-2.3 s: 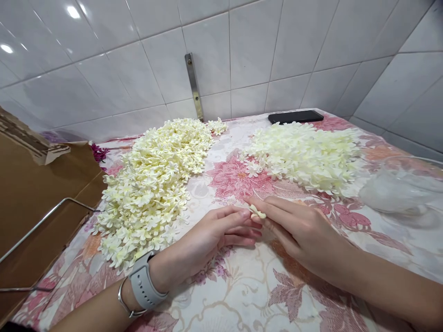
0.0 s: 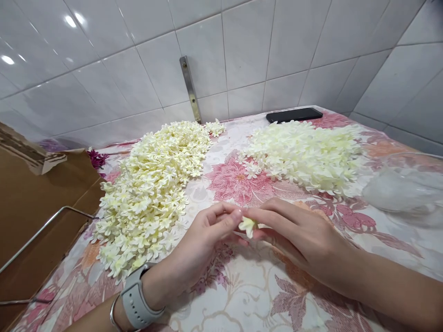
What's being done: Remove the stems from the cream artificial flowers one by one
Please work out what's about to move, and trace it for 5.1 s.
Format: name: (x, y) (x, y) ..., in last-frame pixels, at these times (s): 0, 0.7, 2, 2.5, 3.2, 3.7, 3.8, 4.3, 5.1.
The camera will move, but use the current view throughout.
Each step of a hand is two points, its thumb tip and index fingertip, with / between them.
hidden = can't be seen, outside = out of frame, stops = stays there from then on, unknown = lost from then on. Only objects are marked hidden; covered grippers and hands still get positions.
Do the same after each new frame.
small stack of cream artificial flowers: (247, 226) (259, 231) (233, 211) (233, 209) (230, 208) (247, 221) (251, 224) (253, 228) (251, 231)
cream artificial flower: hidden hidden (257, 209) (256, 202) (270, 177) hidden hidden hidden hidden
left hand: (248, 211)/(248, 222) (255, 221)/(252, 235) (239, 208)/(243, 226) (237, 206)/(239, 224) (236, 205)/(235, 225) (249, 220)/(242, 245) (251, 223)/(240, 251) (251, 225)/(252, 242) (253, 227)/(248, 245)
right hand: (258, 230)/(240, 221) (259, 230)/(275, 253) (253, 207)/(266, 230) (255, 204)/(263, 209) (274, 173)/(288, 190) (251, 228)/(264, 233) (251, 230)/(268, 243) (252, 221)/(275, 242) (247, 231)/(270, 247)

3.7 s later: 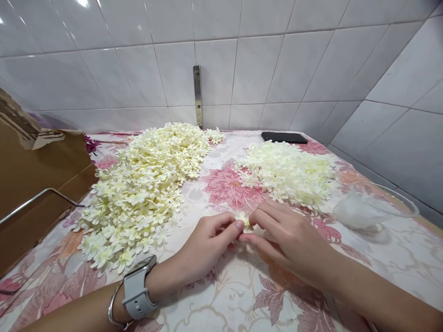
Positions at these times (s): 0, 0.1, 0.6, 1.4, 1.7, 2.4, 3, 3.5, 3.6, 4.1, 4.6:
small stack of cream artificial flowers: (243, 221) (246, 224) (248, 228) (245, 231) (248, 232) (227, 210) (219, 214) (222, 221) (221, 220) (224, 227) (219, 220)
cream artificial flower: hidden hidden hidden hidden hidden (249, 212) (255, 204) (252, 196) stops
cream artificial flower: hidden hidden hidden hidden hidden hidden (237, 220) (245, 231) (246, 225) (254, 230) (245, 221)
left hand: (244, 220)/(236, 243) (246, 224)/(234, 248) (247, 225)/(245, 241) (248, 227)/(242, 243) (247, 223)/(243, 241) (232, 214)/(227, 215) (245, 221)/(231, 218) (251, 228)/(237, 225) (250, 227)/(235, 225) (253, 236)/(248, 232) (243, 221)/(238, 219)
right hand: (246, 228)/(256, 234) (246, 229)/(258, 243) (248, 222)/(265, 243) (242, 230)/(259, 247) (246, 226)/(265, 246) (250, 211)/(258, 229) (254, 210)/(262, 220) (244, 224)/(248, 238) (243, 227)/(248, 238) (244, 241)/(266, 239) (246, 217)/(251, 229)

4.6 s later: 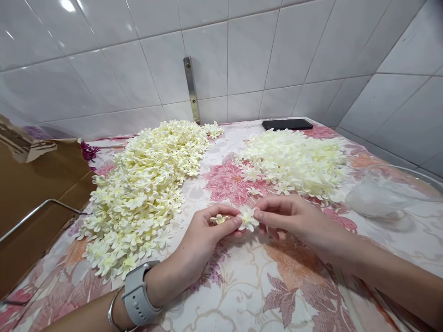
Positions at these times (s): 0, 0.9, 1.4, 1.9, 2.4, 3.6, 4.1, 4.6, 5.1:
small stack of cream artificial flowers: (219, 219) (221, 226) (220, 227) (235, 270) (238, 242) (245, 219) (248, 222) (248, 221) (255, 226)
cream artificial flower: (248, 219) (253, 227) (252, 233) (223, 191) stops
left hand: (245, 219)/(241, 217) (250, 225)/(247, 223) (251, 223)/(244, 221) (226, 202)/(242, 207) (233, 206)/(236, 206) (247, 218)/(243, 222) (252, 225)/(248, 224) (253, 223)/(250, 234) (262, 235)/(264, 233)
right hand: (249, 215)/(255, 227) (248, 225)/(269, 232) (253, 214)/(256, 227) (240, 255)/(231, 256) (248, 242)/(249, 256) (252, 214)/(270, 233) (252, 223)/(264, 247) (256, 235)/(259, 241) (253, 222)/(278, 249)

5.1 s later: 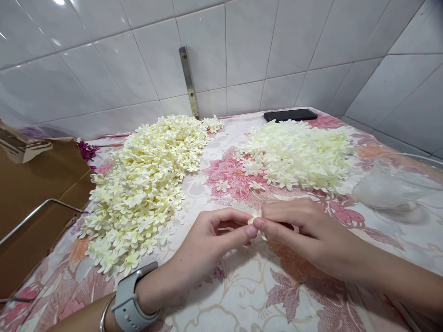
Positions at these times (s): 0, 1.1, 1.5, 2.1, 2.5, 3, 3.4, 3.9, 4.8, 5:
small stack of cream artificial flowers: (256, 222) (253, 219) (247, 217) (251, 222) (252, 219) (249, 223) (248, 217) (251, 219) stops
left hand: (264, 231)/(266, 229) (259, 228)/(259, 227) (259, 227)/(252, 225) (255, 222)/(259, 225) (259, 228)/(262, 222) (261, 232)/(250, 230) (246, 213)/(244, 220) (252, 219)/(252, 226) (257, 222)/(259, 223) (253, 220)/(256, 221)
right hand: (255, 218)/(281, 244) (254, 216)/(274, 238) (257, 218)/(259, 236) (257, 217)/(271, 239) (257, 219)/(268, 235) (255, 222)/(269, 246) (255, 214)/(271, 235) (255, 220)/(269, 230) (253, 215)/(267, 239) (254, 215)/(270, 238)

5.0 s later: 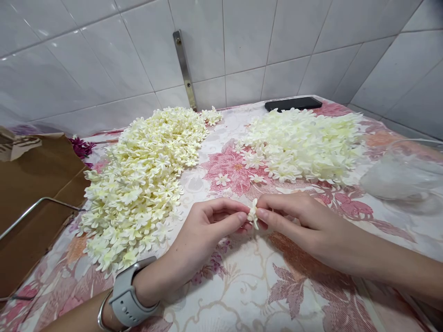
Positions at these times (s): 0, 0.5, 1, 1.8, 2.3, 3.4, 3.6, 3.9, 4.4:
small stack of cream artificial flowers: (253, 214) (250, 201) (252, 217) (262, 218) (259, 216) (237, 203) (256, 213) (249, 210) (251, 211)
left hand: (253, 214)/(257, 216) (246, 204)/(243, 195) (254, 216)/(244, 204) (259, 222)/(259, 213) (249, 209)/(244, 212) (238, 198)/(236, 204) (253, 212)/(250, 216) (247, 207)/(239, 206) (252, 215)/(250, 219)
right hand: (254, 209)/(272, 233) (258, 207)/(265, 226) (254, 218)/(273, 239) (250, 229)/(294, 248) (250, 229)/(284, 247) (275, 166)/(274, 175) (250, 215)/(252, 211) (252, 210)/(256, 217) (255, 212)/(254, 200)

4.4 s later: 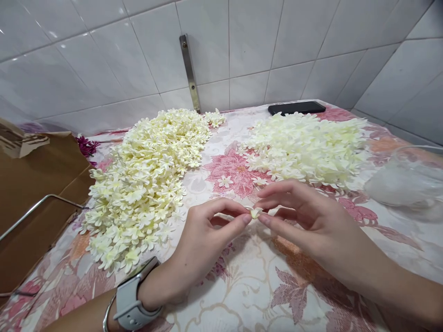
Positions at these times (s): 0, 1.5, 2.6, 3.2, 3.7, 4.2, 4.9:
small stack of cream artificial flowers: (255, 213) (252, 222) (255, 213) (255, 213) (253, 216) (254, 212) (254, 212)
left hand: (256, 218)/(254, 222) (255, 219)/(254, 226) (238, 202)/(236, 210) (256, 214)/(257, 221) (255, 214)/(259, 219) (256, 215)/(256, 217) (254, 214)/(243, 200)
right hand: (259, 215)/(258, 202) (254, 220)/(254, 224) (268, 208)/(279, 222) (265, 213)/(273, 221) (260, 215)/(269, 236) (261, 211)/(265, 226) (258, 210)/(246, 210)

